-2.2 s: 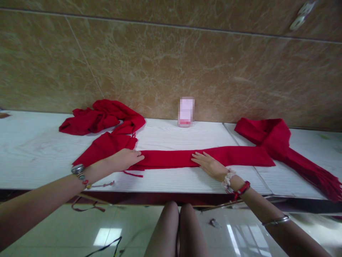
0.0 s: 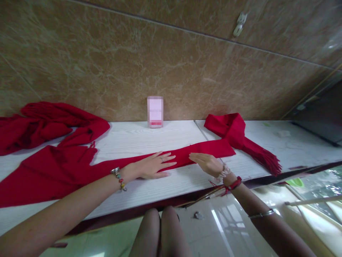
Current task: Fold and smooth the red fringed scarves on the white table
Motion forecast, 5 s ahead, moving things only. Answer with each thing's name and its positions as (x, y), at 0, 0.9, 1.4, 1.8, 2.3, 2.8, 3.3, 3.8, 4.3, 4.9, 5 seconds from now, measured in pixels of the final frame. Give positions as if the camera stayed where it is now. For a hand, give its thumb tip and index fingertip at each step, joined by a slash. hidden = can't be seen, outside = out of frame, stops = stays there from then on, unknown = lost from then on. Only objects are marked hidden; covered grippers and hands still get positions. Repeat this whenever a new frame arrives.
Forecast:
red fringed scarf: (144, 161) (143, 160) (146, 158) (148, 158) (147, 159) (134, 161) (150, 165) (151, 167) (155, 164) stops
left hand: (168, 176)/(177, 164) (178, 169)/(186, 164) (178, 170)/(185, 165) (177, 170)/(185, 165) (178, 172)/(184, 165) (162, 165)/(166, 159) (157, 155)/(156, 154) (160, 157)/(164, 155) (169, 156)/(169, 155) (163, 152)/(165, 152) (160, 154)/(162, 153)
right hand: (196, 160)/(186, 160) (208, 151)/(205, 143) (207, 150)/(202, 143) (209, 150)/(206, 142) (205, 150)/(202, 142) (185, 156)/(181, 148) (178, 148)/(176, 146) (180, 152)/(179, 152) (180, 151)/(178, 152) (183, 149)/(182, 149) (184, 148)/(182, 148)

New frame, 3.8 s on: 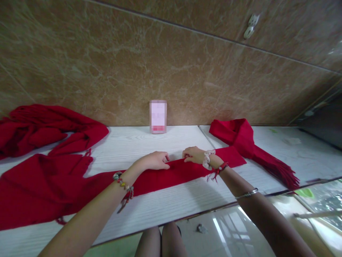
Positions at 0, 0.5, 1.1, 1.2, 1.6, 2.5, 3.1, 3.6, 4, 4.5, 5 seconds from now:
red fringed scarf: (152, 178) (157, 175) (156, 174) (155, 175) (156, 174) (151, 173) (153, 171) (153, 169) (164, 172) (142, 178) (143, 175)
left hand: (163, 168)/(167, 165) (173, 166)/(172, 165) (166, 162)/(168, 162) (163, 164)/(165, 162) (165, 162)/(165, 160) (160, 181)/(169, 171) (164, 182)/(172, 171) (165, 183)/(174, 175) (156, 173)/(163, 167) (153, 168)/(152, 168) (160, 164)/(157, 164)
right hand: (185, 161)/(183, 161) (184, 160)/(183, 161) (188, 158)/(186, 158) (189, 157)/(187, 157) (189, 157)/(186, 155) (178, 172)/(173, 160) (192, 167)/(187, 156) (227, 155)/(220, 149) (183, 179)/(177, 166) (161, 180)/(161, 182) (164, 176)/(159, 174)

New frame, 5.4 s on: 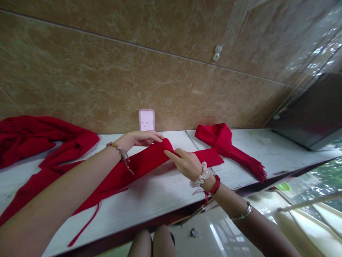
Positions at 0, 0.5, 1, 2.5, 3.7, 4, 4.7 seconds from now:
red fringed scarf: (144, 161) (175, 160) (170, 163) (166, 162) stops
left hand: (163, 143)/(166, 143) (210, 132)/(213, 131) (203, 165)/(202, 148) (188, 155)/(194, 149) (196, 162)/(201, 153) (198, 164)/(199, 155) (193, 163)/(197, 156)
right hand: (173, 158)/(163, 152) (217, 146)/(214, 140) (223, 159)/(221, 155) (222, 157)/(213, 150) (219, 150)/(218, 147) (219, 154)/(218, 148) (219, 156)/(216, 149)

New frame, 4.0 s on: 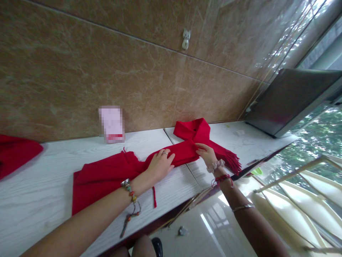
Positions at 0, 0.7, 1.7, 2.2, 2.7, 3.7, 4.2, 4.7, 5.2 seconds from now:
red fringed scarf: (136, 168) (135, 167) (133, 167) (133, 167) (135, 166) (134, 170) (129, 172) (130, 172) (121, 177)
left hand: (172, 165)/(174, 155) (168, 165)/(173, 156) (170, 166)/(173, 155) (168, 174)/(173, 164) unknown
right hand: (195, 151)/(194, 145) (196, 153)/(193, 146) (179, 154)/(176, 147) (177, 156)/(174, 148) (178, 154)/(176, 145) (167, 156)/(165, 147) (140, 172)/(135, 162) stops

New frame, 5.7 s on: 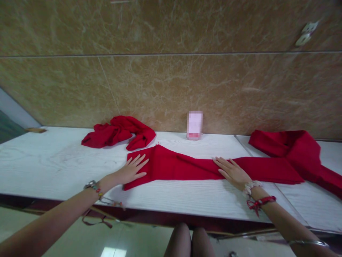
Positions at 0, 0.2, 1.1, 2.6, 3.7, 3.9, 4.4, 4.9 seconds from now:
left hand: (144, 173)/(147, 161) (122, 176)/(131, 163) (137, 174)/(144, 174) (152, 174)/(159, 167) (183, 180)/(192, 174) (183, 182)/(193, 177) (184, 185)/(192, 180) (183, 184)/(191, 180)
right hand: (218, 170)/(211, 161) (217, 170)/(211, 161) (215, 173)/(205, 171) (215, 178)/(203, 171) (216, 179)/(205, 175) (216, 179)/(205, 176) (206, 183)/(201, 168) (234, 174)/(232, 161)

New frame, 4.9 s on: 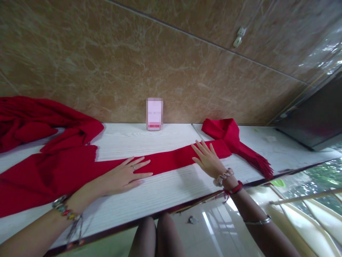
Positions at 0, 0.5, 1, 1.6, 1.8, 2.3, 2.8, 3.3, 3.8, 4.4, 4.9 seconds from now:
red fringed scarf: (152, 163) (147, 165) (130, 169) (130, 169) (128, 170) (136, 169) (140, 167) (153, 164) (157, 163) (145, 162) (145, 163)
left hand: (141, 183)/(151, 175) (130, 189)/(141, 176) (107, 186)/(118, 172) (96, 185)/(113, 176) (96, 190)/(114, 178) (119, 182)/(130, 170) (132, 175)/(137, 162) (146, 170)/(150, 159) (156, 165)/(157, 157) (167, 166)/(170, 157) (163, 164)/(166, 154)
right hand: (191, 159)/(189, 147) (164, 162)/(160, 153) (138, 175)/(131, 167) (142, 172)/(132, 172) (141, 177)/(132, 179) (141, 171)/(134, 163) (146, 171)/(143, 157) (162, 165)/(159, 153) (187, 157)/(184, 147) (214, 148)/(211, 142) (198, 154)/(195, 146)

